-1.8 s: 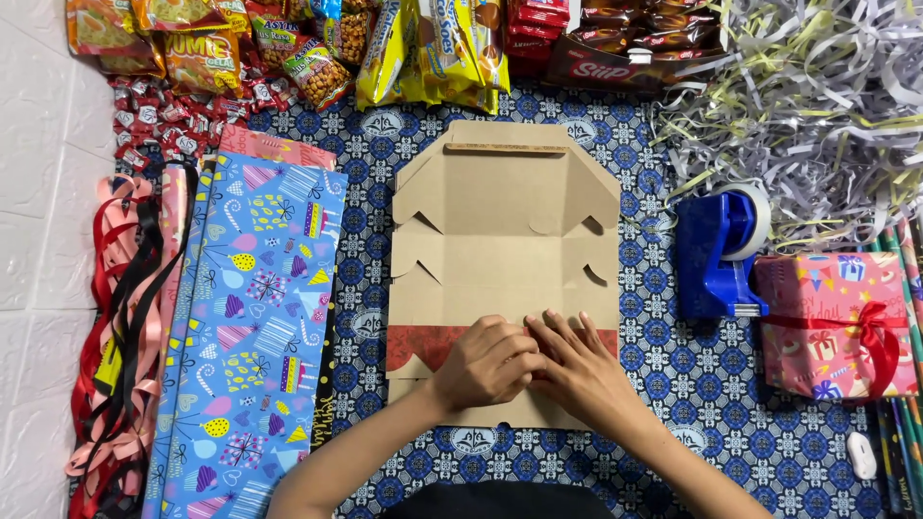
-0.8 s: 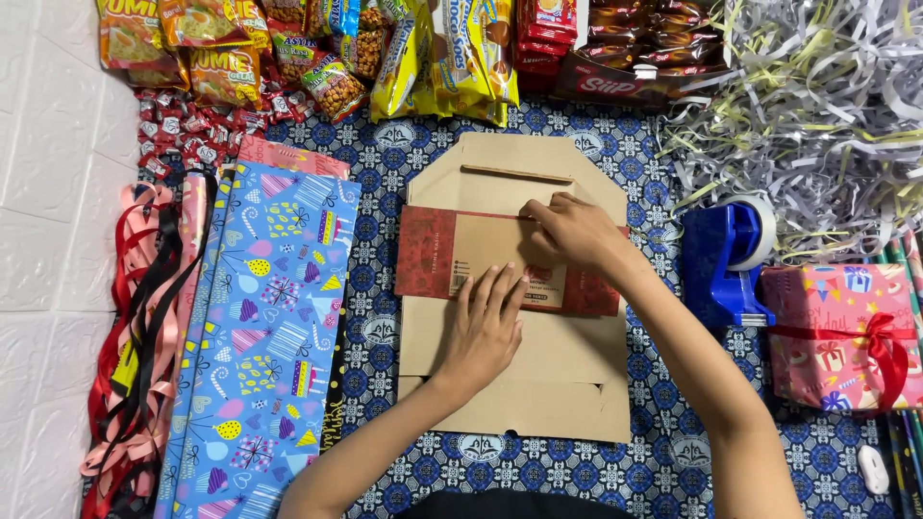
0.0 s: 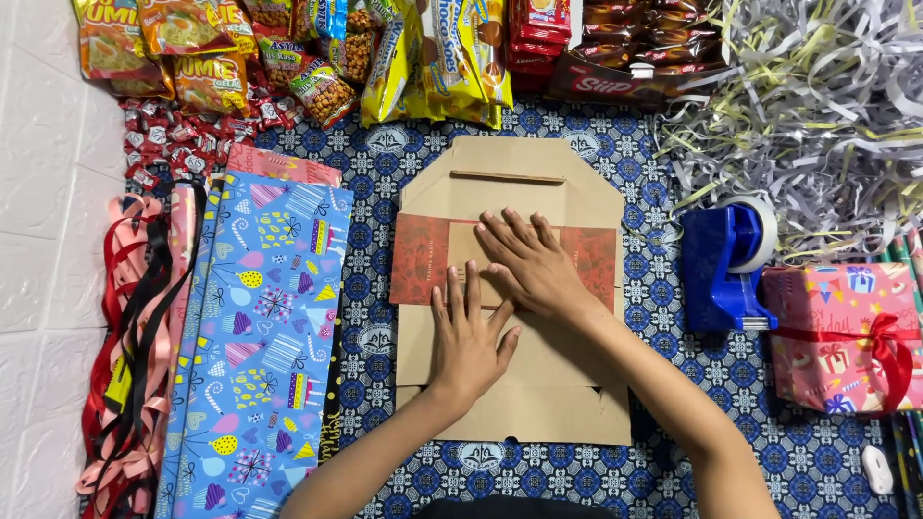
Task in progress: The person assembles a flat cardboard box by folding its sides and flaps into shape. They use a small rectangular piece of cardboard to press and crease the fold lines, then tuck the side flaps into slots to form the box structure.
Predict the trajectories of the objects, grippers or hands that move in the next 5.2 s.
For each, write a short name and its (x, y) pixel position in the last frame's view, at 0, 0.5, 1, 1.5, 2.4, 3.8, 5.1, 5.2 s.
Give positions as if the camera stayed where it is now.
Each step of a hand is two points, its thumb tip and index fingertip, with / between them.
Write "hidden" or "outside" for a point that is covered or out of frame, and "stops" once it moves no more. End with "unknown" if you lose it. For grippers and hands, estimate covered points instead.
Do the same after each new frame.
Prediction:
left hand: (519, 329)/(518, 294) (519, 329)/(522, 286) (519, 330)/(512, 279) (535, 373)/(557, 351) (575, 460)/(582, 456) (541, 397)/(555, 350) (544, 404)/(553, 368) (544, 406)/(559, 364)
right hand: (490, 267)/(477, 229) (504, 264)/(500, 219) (514, 256)/(505, 219) (529, 243)/(524, 221) (562, 342)/(557, 347) (563, 398)/(561, 374) (571, 331)/(571, 302) (574, 314)/(572, 283)

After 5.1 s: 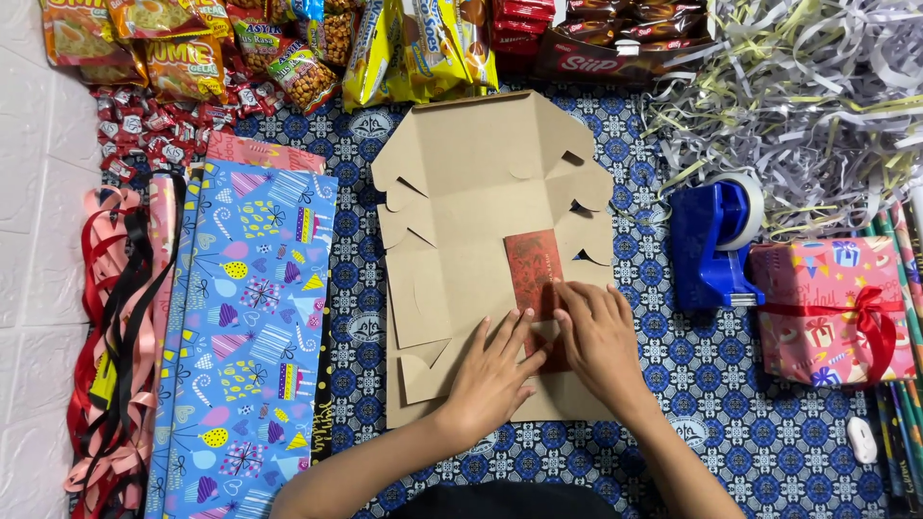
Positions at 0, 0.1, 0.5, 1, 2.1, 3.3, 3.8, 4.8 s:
brown cardboard box blank with red printed outside: (495, 249) (494, 249) (493, 247) (495, 247) (496, 247) (495, 246) (496, 248) (496, 270)
left hand: (535, 387)/(544, 350) (536, 389)/(549, 346) (549, 397)/(557, 342) (552, 399)/(564, 344) (551, 397)/(560, 345) (551, 397)/(564, 342) (551, 400)/(566, 342) (557, 389)/(553, 363)
right hand: (560, 312)/(559, 284) (563, 296)/(560, 264) (553, 255)/(552, 230) (556, 277)/(556, 247) (566, 334)/(567, 302) (578, 398)/(580, 358) (608, 340)/(601, 319) (554, 249)/(545, 228)

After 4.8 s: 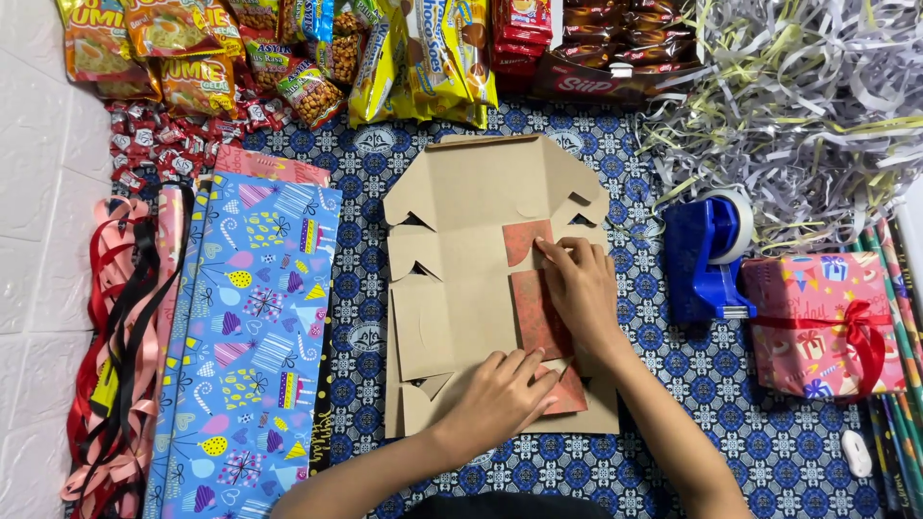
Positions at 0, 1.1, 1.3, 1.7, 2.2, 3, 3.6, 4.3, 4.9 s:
left hand: (553, 399)/(550, 373) (530, 293)/(534, 251) (531, 290)/(534, 251) (533, 289)/(535, 251) (533, 289)/(535, 252) (426, 247)/(406, 226) (464, 274)/(449, 243) (503, 329)/(479, 287) (496, 324)/(474, 294)
right hand: (551, 261)/(542, 241) (545, 258)/(548, 227) (544, 259)/(548, 228) (551, 265)/(549, 241) (558, 286)/(555, 264) (553, 298)/(560, 272) (552, 300)/(556, 270) (460, 262)/(448, 244) (452, 276)/(443, 253)

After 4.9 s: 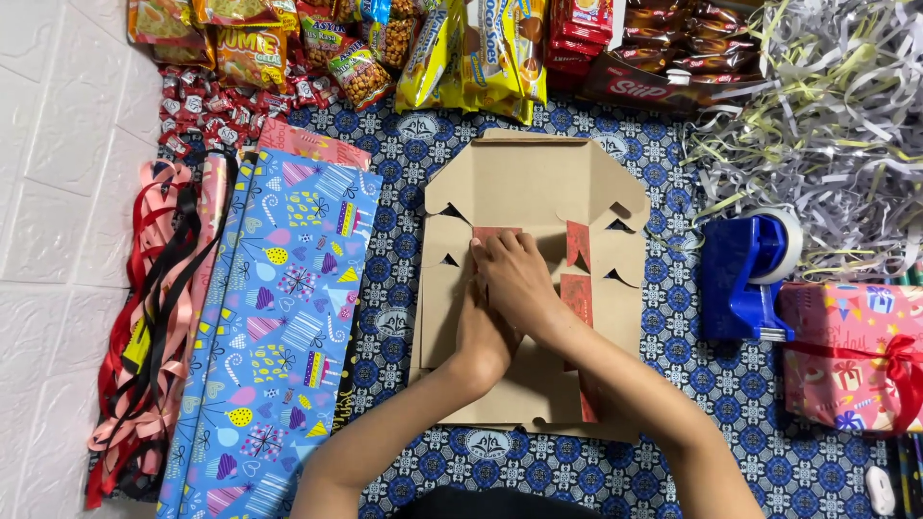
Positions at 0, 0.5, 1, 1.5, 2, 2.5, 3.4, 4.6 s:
left hand: (524, 322)/(503, 290) (521, 324)/(506, 294) (500, 310)/(502, 276) (482, 293)/(478, 253) (478, 292)/(471, 252) (439, 320)/(433, 305) (432, 407)/(417, 400) (475, 354)/(446, 328)
right hand: (484, 270)/(477, 246) (484, 286)/(479, 277) (582, 285)/(567, 263) (550, 361)/(548, 343) (642, 337)/(632, 335) (658, 378)/(650, 335) (623, 416)/(621, 373) (631, 335)/(633, 311)

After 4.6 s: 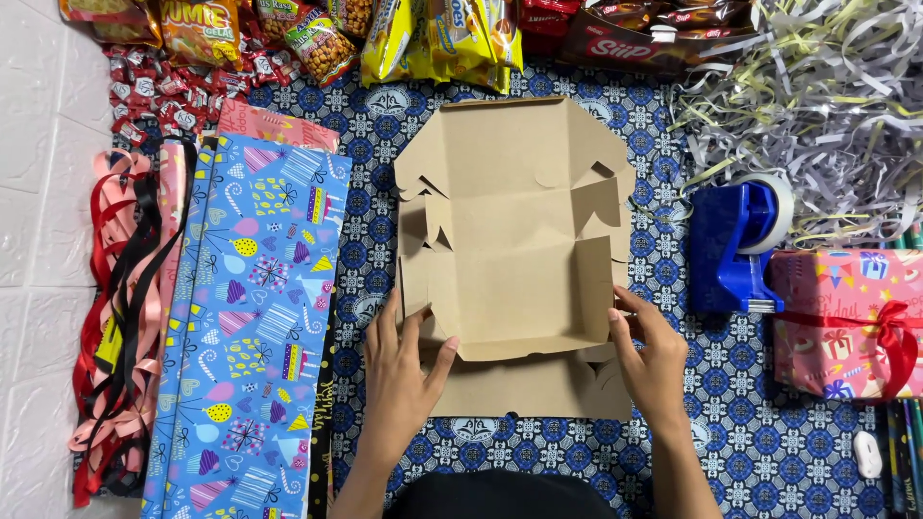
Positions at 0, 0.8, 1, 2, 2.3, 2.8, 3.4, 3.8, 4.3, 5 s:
brown cardboard box blank with red printed outside: (513, 245) (509, 246) (509, 245) (510, 233) stops
left hand: (453, 342)/(424, 315) (441, 321)/(418, 270) (441, 311)/(430, 266) (451, 288)/(444, 258) (457, 278)/(443, 235) (456, 282)/(453, 236) (442, 270)/(442, 227) (469, 280)/(446, 217) (452, 270)/(440, 225) (460, 274)/(444, 231)
right hand: (614, 315)/(616, 289) (599, 318)/(602, 287) (601, 315)/(602, 282) (587, 301)/(593, 263) (582, 289)/(590, 242) (574, 294)/(575, 242) (587, 286)/(581, 241) (596, 286)/(594, 230) (584, 272)/(588, 253) (578, 272)/(582, 268)

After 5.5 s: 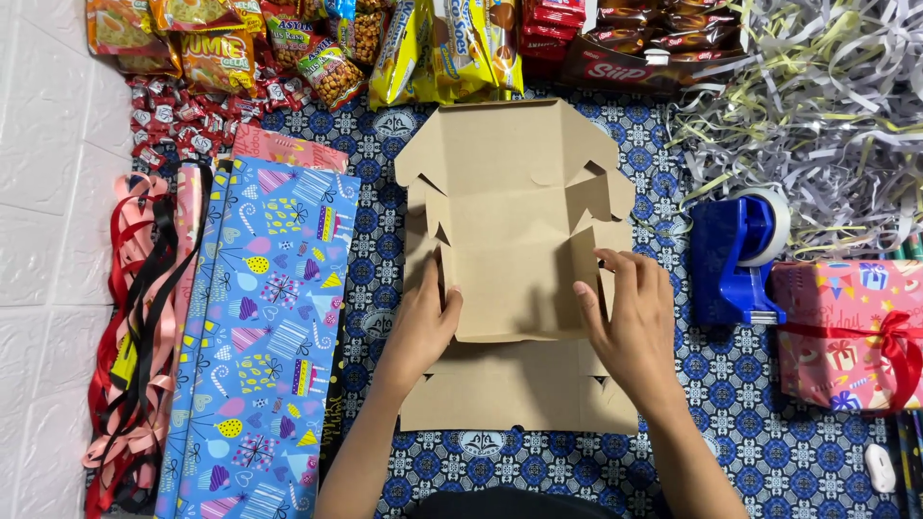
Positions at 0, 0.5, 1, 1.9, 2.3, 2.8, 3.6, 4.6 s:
left hand: (459, 290)/(439, 257) (454, 268)/(439, 261) (436, 275)/(433, 263) (446, 279)/(445, 263) (456, 279)/(454, 261) (455, 284)/(451, 266) (465, 286)/(460, 266) (477, 291)/(465, 263)
right hand: (582, 284)/(599, 255) (444, 335)/(453, 298) (455, 351)/(455, 302) (463, 353)/(462, 326) (466, 350)/(466, 325) (473, 330)/(488, 337) (480, 319)/(490, 320) (499, 315)/(499, 314)

